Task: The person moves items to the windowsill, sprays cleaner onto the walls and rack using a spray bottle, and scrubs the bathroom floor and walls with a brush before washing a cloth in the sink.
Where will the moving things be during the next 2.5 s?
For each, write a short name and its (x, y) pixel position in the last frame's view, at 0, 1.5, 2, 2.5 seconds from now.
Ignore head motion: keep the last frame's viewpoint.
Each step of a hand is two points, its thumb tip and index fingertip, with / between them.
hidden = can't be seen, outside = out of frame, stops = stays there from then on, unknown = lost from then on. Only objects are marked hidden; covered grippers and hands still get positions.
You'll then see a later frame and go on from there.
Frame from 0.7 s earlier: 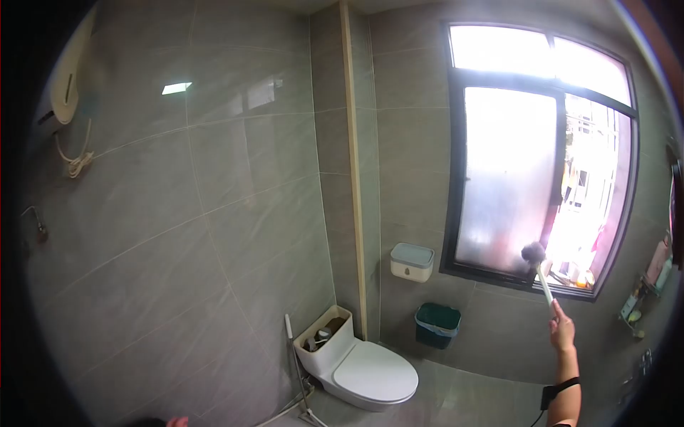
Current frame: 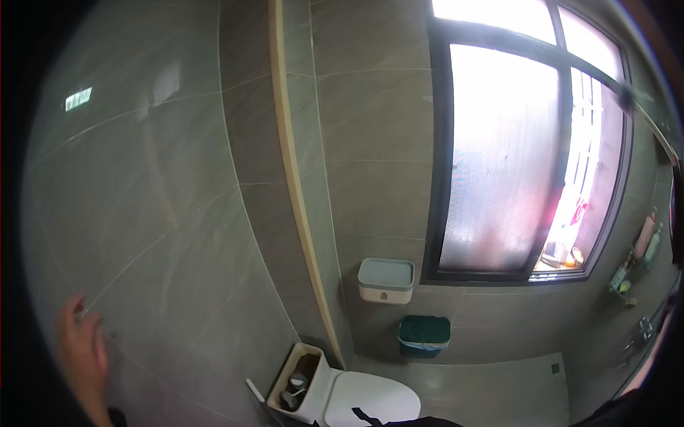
long white-handled scrub brush with gray bristles: (648, 121) (340, 202) (334, 200) (327, 197)
left hand: (107, 319)/(105, 304) (279, 360)/(279, 357) unknown
right hand: (666, 174)/(666, 173) (353, 235)/(354, 223) unknown

